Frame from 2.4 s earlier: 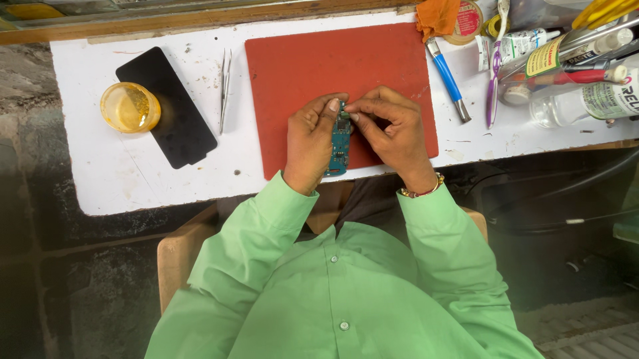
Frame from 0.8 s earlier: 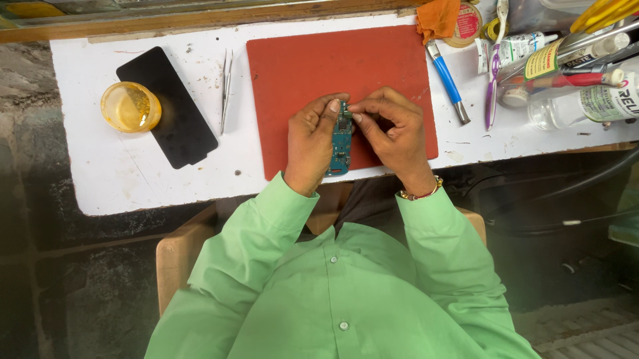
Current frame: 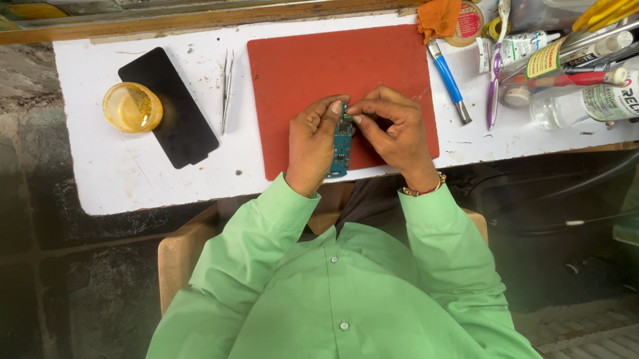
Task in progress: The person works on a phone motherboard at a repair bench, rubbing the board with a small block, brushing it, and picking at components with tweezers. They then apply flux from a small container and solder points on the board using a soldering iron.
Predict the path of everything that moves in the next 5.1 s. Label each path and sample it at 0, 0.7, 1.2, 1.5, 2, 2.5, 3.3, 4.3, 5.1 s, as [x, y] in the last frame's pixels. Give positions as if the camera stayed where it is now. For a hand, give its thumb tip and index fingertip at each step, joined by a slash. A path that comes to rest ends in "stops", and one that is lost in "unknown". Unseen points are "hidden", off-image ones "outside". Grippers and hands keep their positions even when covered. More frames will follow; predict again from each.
teal phone circuit board: [340, 141] [340, 139] [341, 139] [340, 139] [340, 138] [340, 138] [341, 139] [340, 136] [332, 129]
left hand: [339, 104]/[350, 99] [337, 103]/[350, 98] [338, 103]/[351, 99] [337, 102]/[350, 98] [337, 102]/[350, 98] [337, 103]/[350, 99] [337, 101]/[350, 98] [339, 102]/[343, 99] [312, 98]/[317, 82]
right hand: [354, 116]/[350, 109] [353, 117]/[351, 110] [357, 117]/[354, 111] [357, 117]/[354, 111] [354, 116]/[353, 110] [356, 114]/[354, 108] [356, 116]/[354, 110] [354, 109]/[358, 100] [367, 120]/[370, 107]

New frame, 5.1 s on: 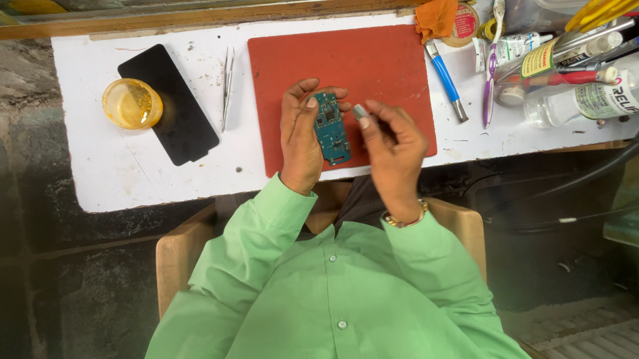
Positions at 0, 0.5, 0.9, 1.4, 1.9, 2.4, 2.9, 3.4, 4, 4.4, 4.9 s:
teal phone circuit board: [330, 128] [331, 123] [330, 123] [331, 125] [332, 127] [320, 129] [321, 126] [304, 116] stops
small silver razor blade: [360, 113] [338, 110] [336, 108] [339, 107] [403, 91] stops
blue double-ended brush: [444, 80] [444, 80] [444, 80] [444, 80] [444, 80] [444, 79] [439, 102] [360, 139] [351, 134] stops
left hand: [311, 97]/[316, 82] [318, 102]/[321, 77] [319, 103]/[324, 75] [318, 101]/[323, 75] [314, 99]/[318, 83] [310, 101]/[310, 85] [343, 156]/[319, 125] [303, 146]/[303, 119] [299, 148]/[308, 122] stops
right hand: [365, 119]/[368, 106] [341, 116]/[345, 110] [342, 113]/[347, 109] [344, 114]/[347, 110] [407, 95]/[413, 93] [438, 92]/[451, 72] [454, 113]/[445, 88] [355, 138]/[353, 125] [343, 130]/[343, 119] stops

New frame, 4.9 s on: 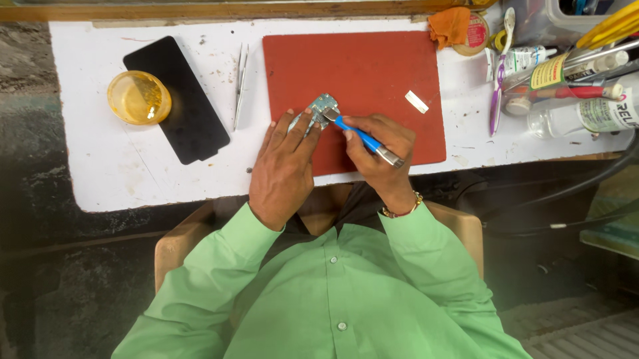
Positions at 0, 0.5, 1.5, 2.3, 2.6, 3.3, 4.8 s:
blue double-ended brush: [361, 136] [368, 137] [373, 138] [359, 141] [364, 138] [363, 139] [465, 101]
left hand: [303, 151]/[317, 124] [303, 150]/[317, 124] [305, 149]/[317, 125] [304, 150]/[317, 124] [304, 149]/[318, 123] [303, 149]/[317, 122] [305, 144]/[298, 111]
right hand: [351, 132]/[349, 122] [356, 128]/[353, 120] [362, 129]/[361, 121] [349, 137]/[353, 123] [352, 129]/[355, 119] [351, 131]/[353, 120] [448, 92]/[461, 81]

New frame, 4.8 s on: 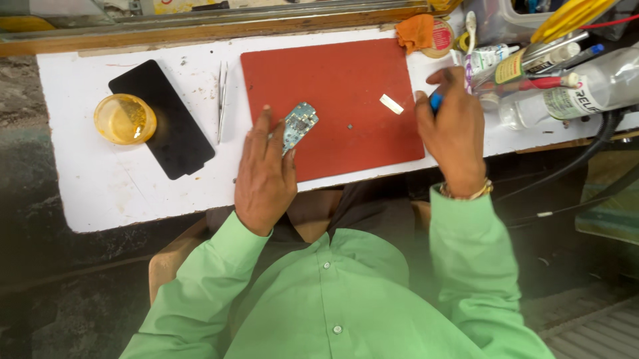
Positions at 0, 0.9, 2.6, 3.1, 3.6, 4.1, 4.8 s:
teal phone circuit board: [295, 129] [289, 136] [284, 139] [285, 140] [287, 138] [299, 133] [302, 132]
blue double-ended brush: [437, 99] [424, 94] stops
purple and white toothbrush: [468, 68] hidden hidden hidden hidden [363, 245] [346, 181]
clear plastic spray bottle: [569, 99] [569, 99] [587, 79] [588, 80] [583, 83] stops
left hand: [290, 152]/[281, 121] [280, 152]/[271, 126] [275, 155]/[267, 130] [276, 154]/[268, 129] [279, 152]/[271, 128] [287, 154]/[291, 133] [287, 159]/[302, 135]
right hand: [422, 92]/[433, 81] [485, 6]/outside outside outside outside [366, 256]/[351, 236] [361, 214]/[350, 171]

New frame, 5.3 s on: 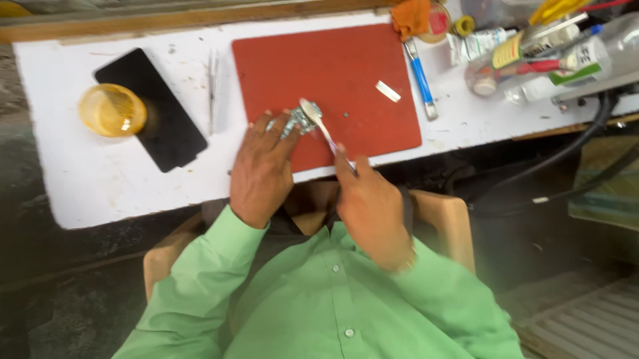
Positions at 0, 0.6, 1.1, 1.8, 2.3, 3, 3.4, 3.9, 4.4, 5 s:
purple and white toothbrush: [333, 148] [336, 158] [343, 165] [336, 146] [345, 167] [416, 146] [420, 144] [420, 145] [414, 147] [351, 160]
left hand: [281, 150]/[297, 124] [282, 149]/[298, 124] [280, 149]/[298, 123] [279, 152]/[297, 123] [279, 151]/[298, 124] [302, 123]/[305, 107] [292, 120]/[295, 119] [291, 126]/[295, 120] [293, 116]/[295, 104] [286, 141]/[272, 111]
right hand: [353, 201]/[344, 157] [353, 201]/[341, 161] [354, 197]/[343, 155] [351, 190]/[341, 151] [352, 194]/[341, 153] [411, 181]/[422, 155] [416, 177]/[425, 151] [415, 178]/[426, 152] [409, 179]/[419, 153] [364, 188]/[360, 164]

